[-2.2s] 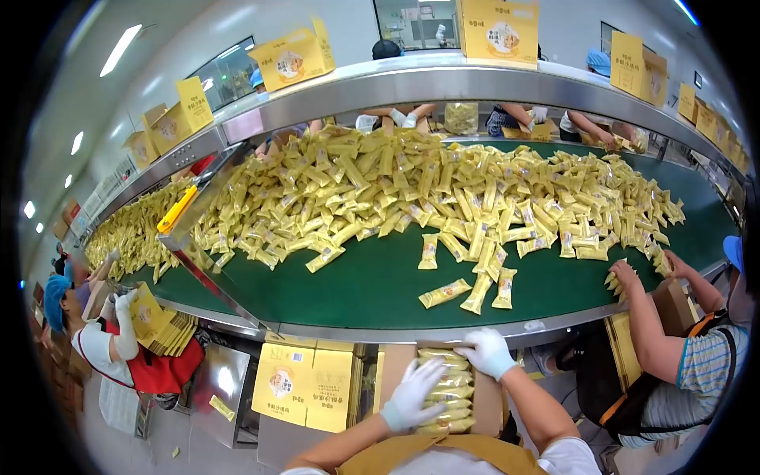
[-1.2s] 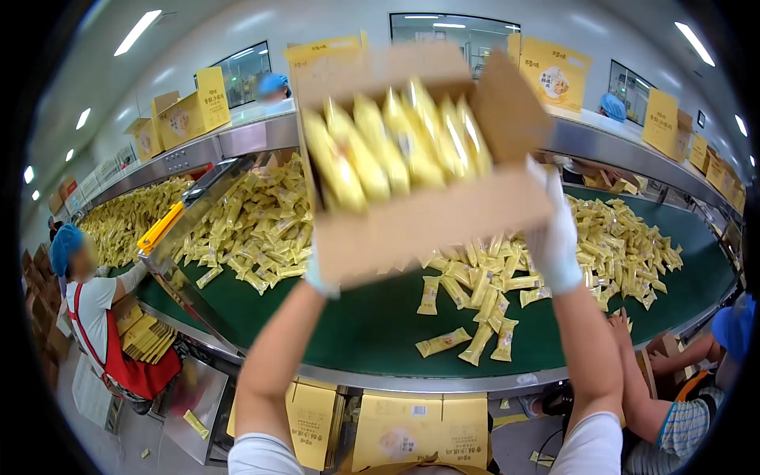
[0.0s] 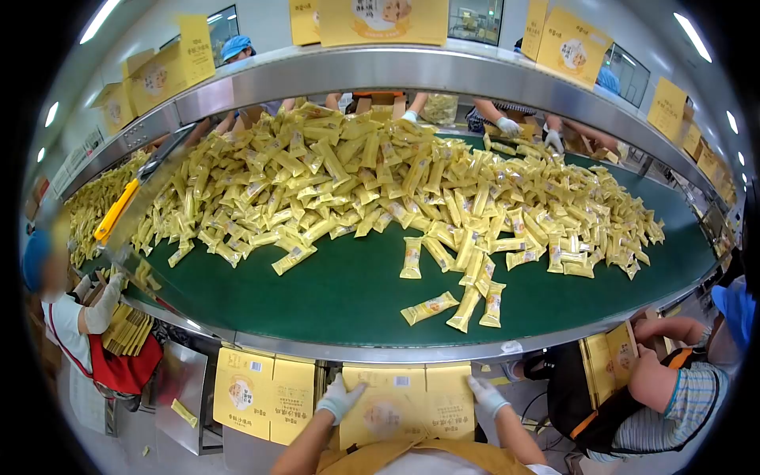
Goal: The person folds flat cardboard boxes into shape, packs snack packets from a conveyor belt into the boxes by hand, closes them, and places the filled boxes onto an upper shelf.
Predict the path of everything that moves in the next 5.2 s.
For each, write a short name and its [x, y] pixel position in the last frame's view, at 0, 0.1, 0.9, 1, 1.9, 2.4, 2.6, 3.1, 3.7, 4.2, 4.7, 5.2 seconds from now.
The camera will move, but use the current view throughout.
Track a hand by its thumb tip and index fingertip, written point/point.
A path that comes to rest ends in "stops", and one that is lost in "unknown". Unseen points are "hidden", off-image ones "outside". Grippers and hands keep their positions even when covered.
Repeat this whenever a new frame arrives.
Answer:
stack of flat yellow boxes: [406, 404] [405, 408] [399, 402] [398, 388] [398, 404] [390, 409] [390, 405] [381, 405] stops
stack of flat yellow boxes: [265, 395] [265, 395] [265, 395] [265, 395] [265, 395] [265, 395] [265, 395] [265, 395] [259, 397] [252, 396] [248, 392] [244, 415]
left hand: [359, 384]/[342, 384] [357, 375]/[347, 378] [338, 388]/[336, 383] [338, 380]/[335, 376] [343, 370]/[340, 370] [342, 373]/[335, 373] [340, 372]/[333, 372] [317, 392]/[300, 379] [236, 412]/[244, 408] [232, 415]/[240, 411] [234, 414]/[240, 404] [239, 449]/[243, 432]
right hand: [469, 378]/[476, 381] [463, 375]/[461, 381] [482, 384]/[472, 385] [481, 379]/[471, 380] [472, 373]/[463, 374] [460, 375]/[454, 381] [452, 378]/[459, 375] [421, 412]/[421, 389] [459, 389]/[467, 374] [443, 396]/[447, 380] [439, 400]/[443, 383] [407, 414]/[405, 402]

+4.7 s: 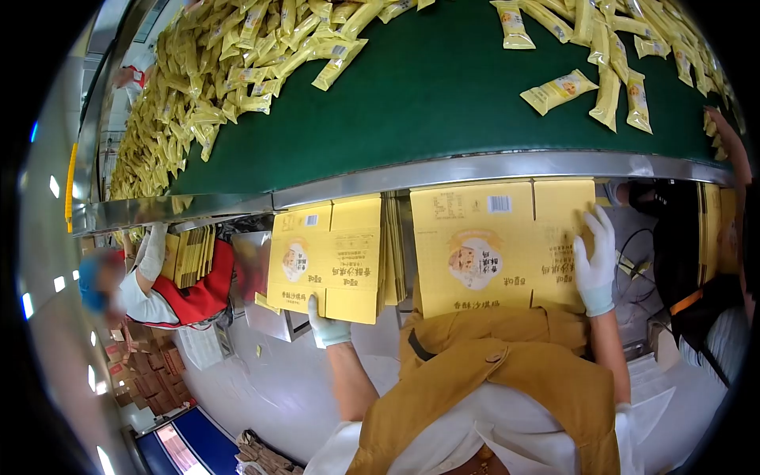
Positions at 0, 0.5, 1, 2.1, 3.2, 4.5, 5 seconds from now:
stack of flat yellow boxes: [325, 259] [324, 293] [338, 248] [498, 268] [486, 258] [479, 248] [463, 240]
left hand: [311, 298]/[317, 278] [324, 343]/[327, 316] [378, 343]/[384, 304] [400, 262]/[420, 240] [409, 236]/[406, 217] [400, 206]/[389, 211] [294, 55]/[280, 53]
right hand: [582, 241]/[589, 214] [545, 268]/[542, 248] [475, 317]/[478, 219] [594, 251]/[571, 232] [570, 218]/[562, 210] [557, 199]/[570, 201] [615, 50]/[623, 41]

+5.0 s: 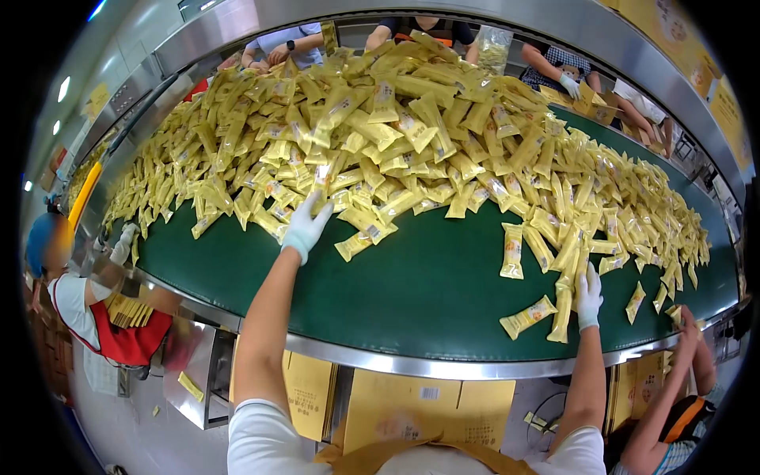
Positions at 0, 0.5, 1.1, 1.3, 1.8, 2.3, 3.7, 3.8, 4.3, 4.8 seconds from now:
stack of flat yellow boxes: [430, 411] [430, 411] [430, 411] [430, 411] [430, 411] [430, 411] [430, 411] [430, 411] [400, 415] [395, 412]
left hand: [334, 210]/[320, 194] [399, 247]/[390, 227] [398, 116]/[385, 106] [422, 152]/[412, 127] [457, 253]/[456, 225] [458, 173]/[434, 152] [355, 380]/[354, 360] [332, 386]/[315, 363] [349, 376]/[345, 369] [347, 380]/[334, 371]
right hand: [581, 278]/[591, 265] [454, 267]/[476, 232] [512, 305]/[526, 279] [513, 305]/[524, 278] [510, 306]/[525, 284] [514, 304]/[528, 281] [491, 379]/[509, 359] [501, 396]/[518, 381] [481, 381]/[468, 379] [481, 381]/[465, 379]

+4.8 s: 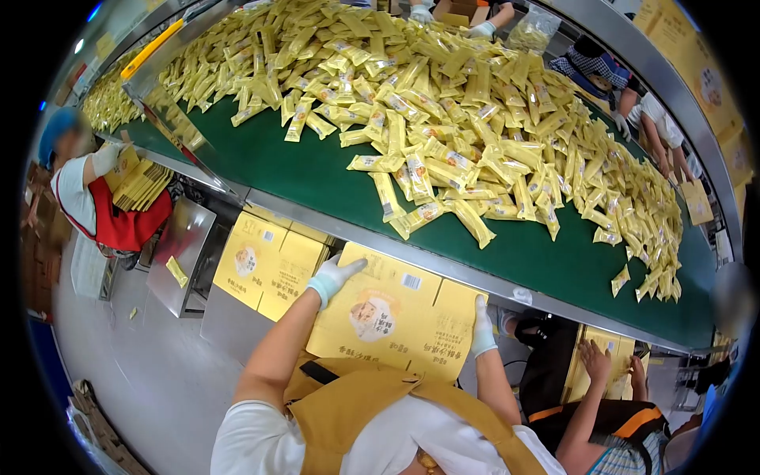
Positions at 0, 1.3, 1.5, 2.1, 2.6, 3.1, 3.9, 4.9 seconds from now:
stack of flat yellow boxes: [397, 312] [372, 303] [378, 310] [385, 310] [296, 248] stops
yellow folding cardboard box: [397, 312] [380, 310] [384, 313] [386, 311] [383, 310] [434, 336] [362, 311] [368, 307]
left hand: [366, 262]/[349, 259] [344, 260]/[345, 259] [347, 260]/[345, 258] [349, 258]/[343, 256] [326, 265]/[324, 247] [292, 356]/[343, 378] [337, 342]/[316, 319] [352, 358]/[402, 302]
right hand: [480, 297]/[463, 297] [465, 291]/[457, 292] [468, 294]/[458, 294] [463, 293]/[460, 296] [461, 311]/[471, 302] [538, 343]/[543, 318] [423, 350]/[437, 342] [402, 328]/[451, 284]

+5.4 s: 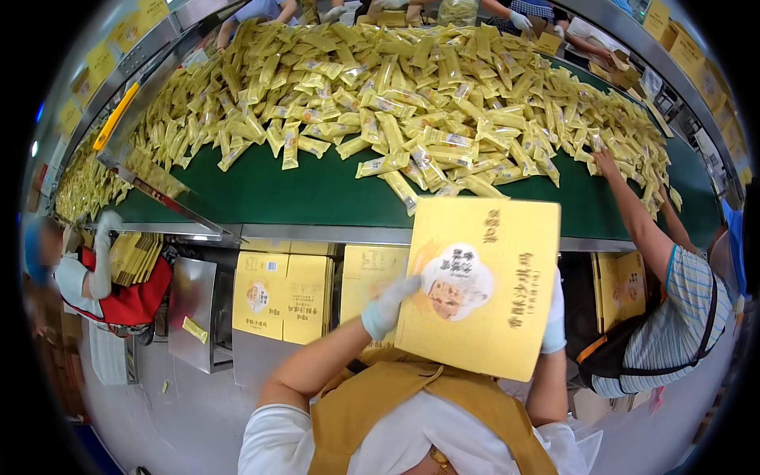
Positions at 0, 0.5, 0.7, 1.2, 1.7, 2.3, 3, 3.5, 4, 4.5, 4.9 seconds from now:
yellow folding cardboard box: [477, 285] [420, 300] [419, 283] [415, 269] [395, 244] stops
bunch of yellow snack packets: hidden hidden hidden hidden [393, 167] [350, 199] [360, 213] [392, 168] [380, 173] [368, 185] [347, 190]
bunch of yellow snack packets: hidden hidden hidden hidden [452, 158] [453, 193] [466, 219] [495, 194] [430, 213] [437, 210] [458, 220]
left hand: [421, 281]/[434, 260] [385, 280]/[377, 284] [398, 279]/[381, 282] [380, 274]/[368, 247] [425, 192]/[430, 157] [366, 191]/[354, 164] [350, 214]/[364, 200] [403, 176]/[381, 160] [380, 184]/[380, 153] [363, 199]/[369, 172] [362, 216]/[356, 170]
right hand: [536, 281]/[535, 259] [447, 302]/[473, 255] [449, 300]/[477, 256] [458, 279]/[461, 260] [450, 163]/[459, 136] [457, 212]/[464, 194] [472, 229]/[476, 207] [497, 211]/[506, 195] [446, 209]/[441, 204] [452, 216]/[449, 204] [455, 243]/[464, 203]

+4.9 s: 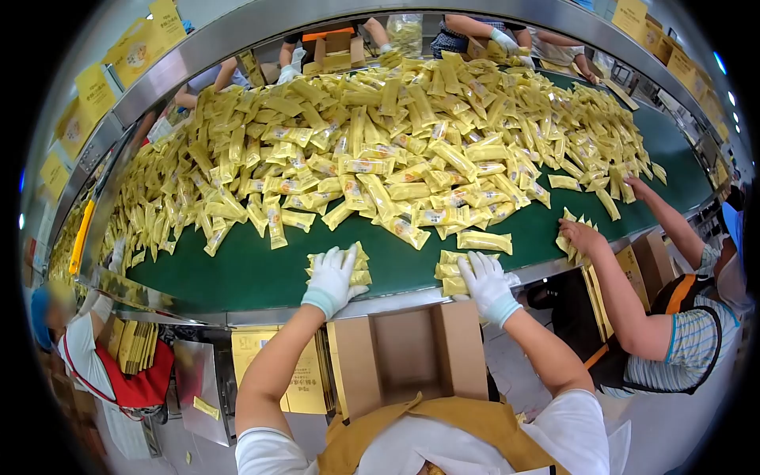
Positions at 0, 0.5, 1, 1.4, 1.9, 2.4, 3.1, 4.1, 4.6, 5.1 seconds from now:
bunch of yellow snack packets: [344, 266] [373, 263] [400, 253] [352, 265] [336, 259] [337, 345] [385, 342] [371, 338] [362, 335] [362, 335]
bunch of yellow snack packets: [461, 273] [482, 242] [466, 267] [429, 266] [455, 255] [384, 389] [397, 387] [375, 384] [366, 373] [366, 373]
left hand: [365, 289]/[348, 243] [373, 291]/[375, 245] [387, 278]/[400, 239] [357, 295]/[350, 251] [348, 282]/[316, 237] [338, 361]/[350, 299] [392, 347]/[398, 312] [372, 372]/[395, 346] [309, 211]/[291, 194] [340, 249]/[330, 230]
right hand: [462, 296]/[464, 256] [477, 268]/[492, 234] [469, 293]/[475, 256] [432, 295]/[430, 252] [445, 294]/[465, 216] [400, 397]/[373, 363] [389, 402]/[384, 381] [398, 401]/[385, 397] [469, 205]/[482, 188] [390, 244]/[401, 223]

